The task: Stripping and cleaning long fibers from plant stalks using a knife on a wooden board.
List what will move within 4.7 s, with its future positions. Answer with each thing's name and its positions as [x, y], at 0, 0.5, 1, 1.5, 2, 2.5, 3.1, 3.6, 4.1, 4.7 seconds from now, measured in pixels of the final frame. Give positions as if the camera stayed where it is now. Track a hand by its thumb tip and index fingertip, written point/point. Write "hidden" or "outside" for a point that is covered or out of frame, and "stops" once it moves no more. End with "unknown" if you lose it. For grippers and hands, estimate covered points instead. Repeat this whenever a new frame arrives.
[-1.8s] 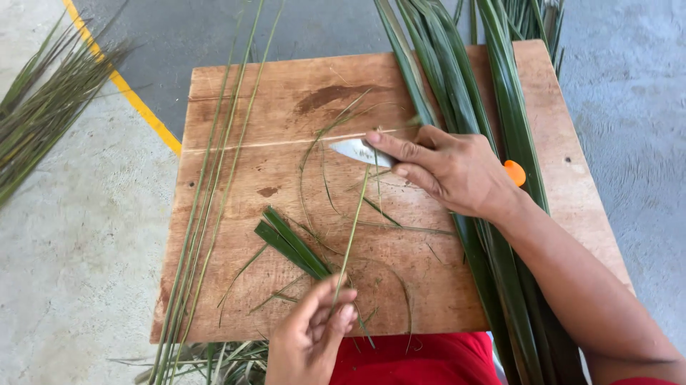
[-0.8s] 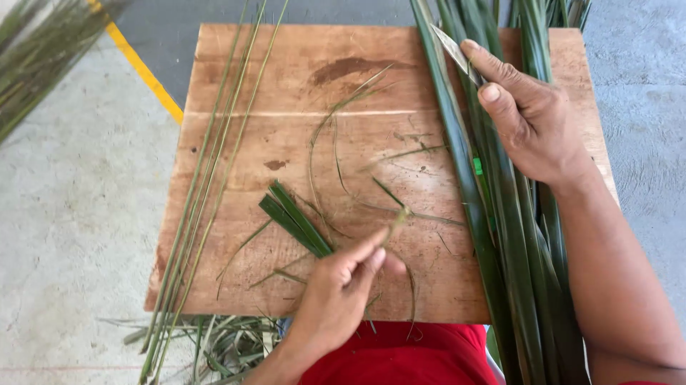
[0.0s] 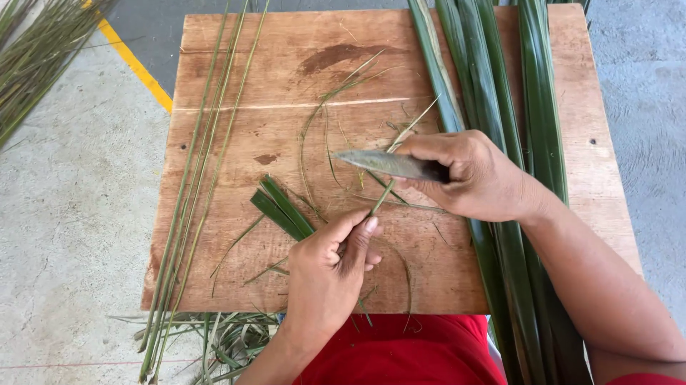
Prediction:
knife with orange handle: [434, 171] [446, 132] [423, 179] [449, 132] [431, 172] [435, 176] [457, 149] [475, 130] [641, 17] [466, 170]
thin green leaf rib: [381, 201] [374, 198] [353, 202] [375, 203] [359, 204] [357, 213] [374, 219] [317, 225] [357, 168] [431, 62]
left hand: [370, 226]/[375, 211] [347, 235]/[344, 218] [344, 222]/[357, 220] [358, 247]/[370, 239] [351, 226]/[364, 227] [346, 233]/[364, 237] [357, 249]/[369, 248] [263, 291]/[281, 285] unknown
right hand: [401, 184]/[393, 169] [427, 136]/[431, 137] [387, 204]/[419, 152] [407, 154]/[441, 132] [391, 199]/[422, 162] [400, 203]/[428, 167] [410, 154]/[433, 113] [463, 124]/[463, 129] [609, 11]/[603, 46] [425, 158]/[404, 173]

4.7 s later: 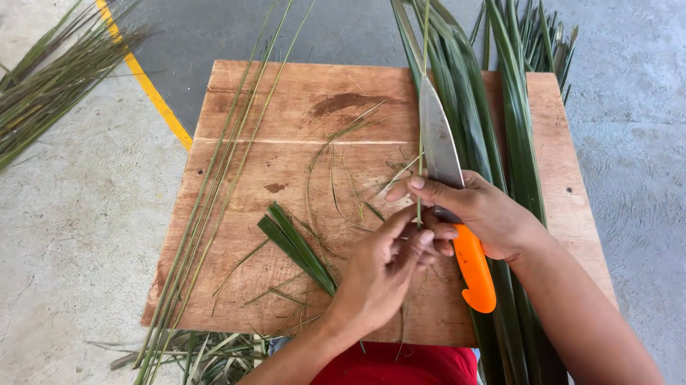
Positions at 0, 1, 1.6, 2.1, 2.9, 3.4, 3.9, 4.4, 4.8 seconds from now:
knife with orange handle: [450, 198] [540, 118] [574, 122] [549, 168] [635, 150] [549, 74] [469, 3] [431, 135] [433, 153]
thin green leaf rib: [422, 107] [226, 182] hidden hidden hidden hidden hidden hidden hidden
long green palm leaf: [522, 160] [522, 160] [522, 160] [523, 192] [602, 209] [506, 154] [395, 90] [373, 123] [395, 127]
short green leaf offcut: [296, 246] [296, 246] [281, 237] [287, 231] [283, 242] stops
left hand: [426, 240]/[436, 213] [182, 344]/[176, 328] [369, 210]/[320, 161] [340, 237]/[335, 215] [444, 268]/[430, 232] [652, 359]/[604, 253] [365, 219]/[388, 215] [333, 247]/[335, 199] [378, 260]/[348, 205]
right hand: [416, 185]/[396, 199] [529, 79]/[498, 106] [573, 69]/[529, 90] [518, 176]/[544, 181] [590, 147]/[581, 153] unknown

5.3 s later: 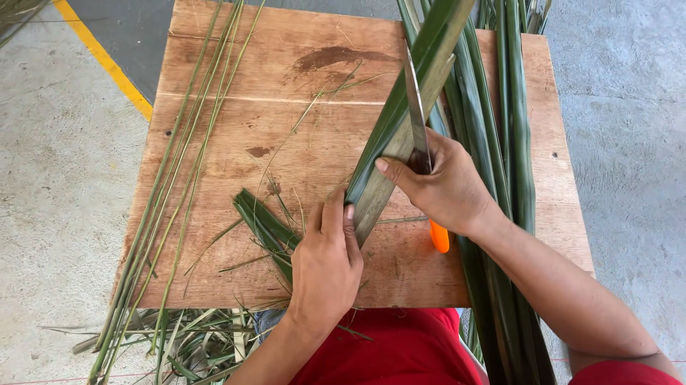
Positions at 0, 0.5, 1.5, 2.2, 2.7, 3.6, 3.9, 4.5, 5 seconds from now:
knife with orange handle: [423, 155] [397, 193] [381, 216] [377, 220] [379, 216] [386, 231] [386, 235] [375, 240] [382, 237]
long green palm leaf: [413, 96] [379, 107] [389, 110] [376, 111] [358, 113] [392, 110] [393, 112] [403, 111] [367, 114]
left hand: [349, 212]/[343, 189] [351, 197]/[344, 206] [323, 225]/[335, 247] [323, 228]/[322, 248] [336, 221]/[350, 238] [342, 238]/[356, 245] [342, 240]/[355, 257] [347, 232]/[356, 239] [337, 244]/[347, 267]
right hand: [380, 167]/[387, 164] [396, 179]/[374, 145] [376, 224]/[367, 158] [369, 225]/[355, 170] [363, 231]/[363, 163] [368, 249]/[364, 198] [365, 249]/[352, 205] [369, 245]/[354, 216] [356, 262]/[354, 190]

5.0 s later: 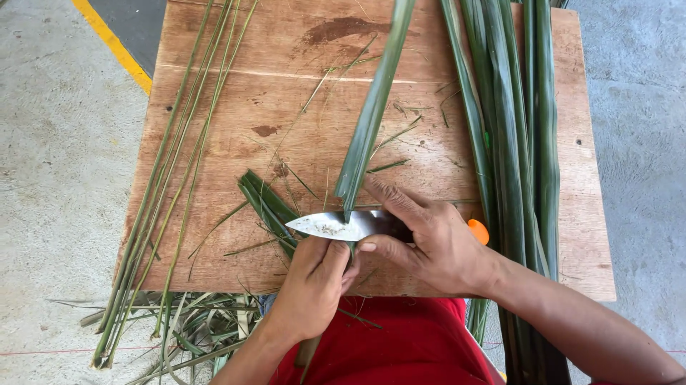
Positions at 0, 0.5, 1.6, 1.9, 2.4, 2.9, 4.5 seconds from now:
knife with orange handle: [391, 227] [387, 224] [382, 219] [375, 229] [406, 133] [420, 108] [533, 90]
long green palm leaf: [377, 96] [383, 103] [379, 151] [357, 132] [343, 156] [349, 147] hidden
left hand: [344, 232]/[354, 256] [325, 256]/[342, 248] [250, 365]/[222, 288] [331, 298]/[305, 261] [273, 342]/[268, 312] [253, 357]/[244, 336] unknown
right hand: [364, 252]/[364, 177] [351, 239]/[361, 195] [349, 241]/[362, 194] [338, 248]/[341, 201] [368, 146]/[390, 117] [384, 121]/[412, 96] [477, 64]/[463, 37]

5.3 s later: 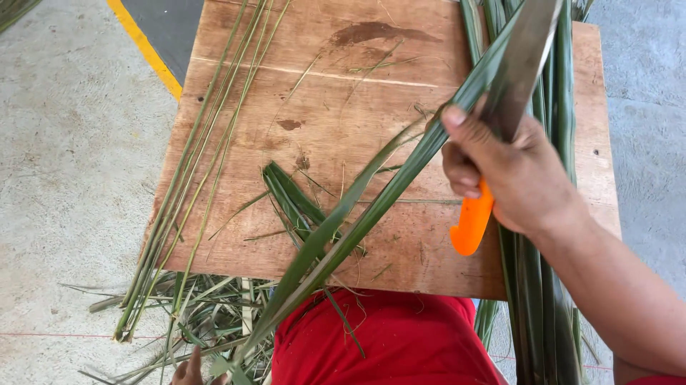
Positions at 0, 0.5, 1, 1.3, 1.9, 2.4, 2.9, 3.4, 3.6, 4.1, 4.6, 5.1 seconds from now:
knife with orange handle: [502, 118] [470, 119] [446, 119] [433, 120] [468, 62] [443, 215] [381, 260] [387, 252] [380, 248] [405, 238] [396, 252] [393, 273]
long green palm leaf: [413, 166] [425, 175] [381, 146] [372, 145] [378, 143] [378, 138] [421, 144] [409, 138] [406, 137] [417, 145] [425, 141] [393, 140]
left hand: [227, 367]/[212, 335] [290, 349]/[289, 310] [286, 332]/[287, 329] [313, 305]/[300, 279] [305, 318]/[297, 288] [304, 271]/[326, 245] [332, 279]/[346, 272] [345, 274]/[344, 252] [349, 277]/[346, 248] [335, 269]/[336, 258] [347, 257]/[338, 243] [341, 253]/[337, 240]

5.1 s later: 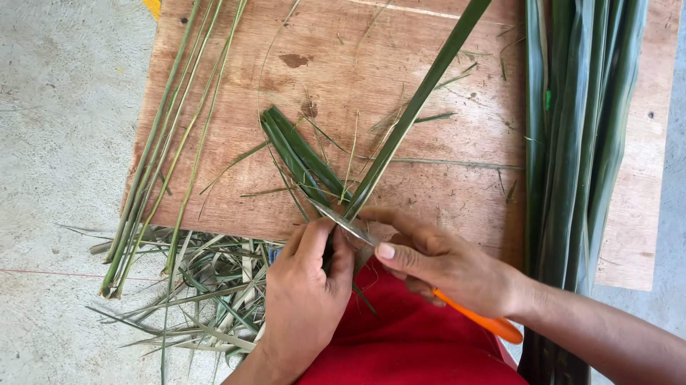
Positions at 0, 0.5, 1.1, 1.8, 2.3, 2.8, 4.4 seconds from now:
knife with orange handle: [402, 263] [380, 260] [378, 237] [412, 168] [474, 101] [461, 134] [504, 46]
long green palm leaf: [415, 107] [431, 109] [443, 108] [411, 130] [423, 109] [437, 160] [408, 137]
left hand: [345, 238]/[341, 224] [345, 246]/[335, 239] [342, 252]/[337, 229] [296, 276]/[286, 270] [250, 332]/[240, 326] [224, 335]/[229, 319] [262, 317]/[270, 298]
right hand: [384, 247]/[359, 217] [364, 256]/[359, 205] [354, 247]/[353, 212] [394, 190]/[403, 143] [459, 100]/[474, 28] [450, 155]/[456, 67] [487, 59]/outside

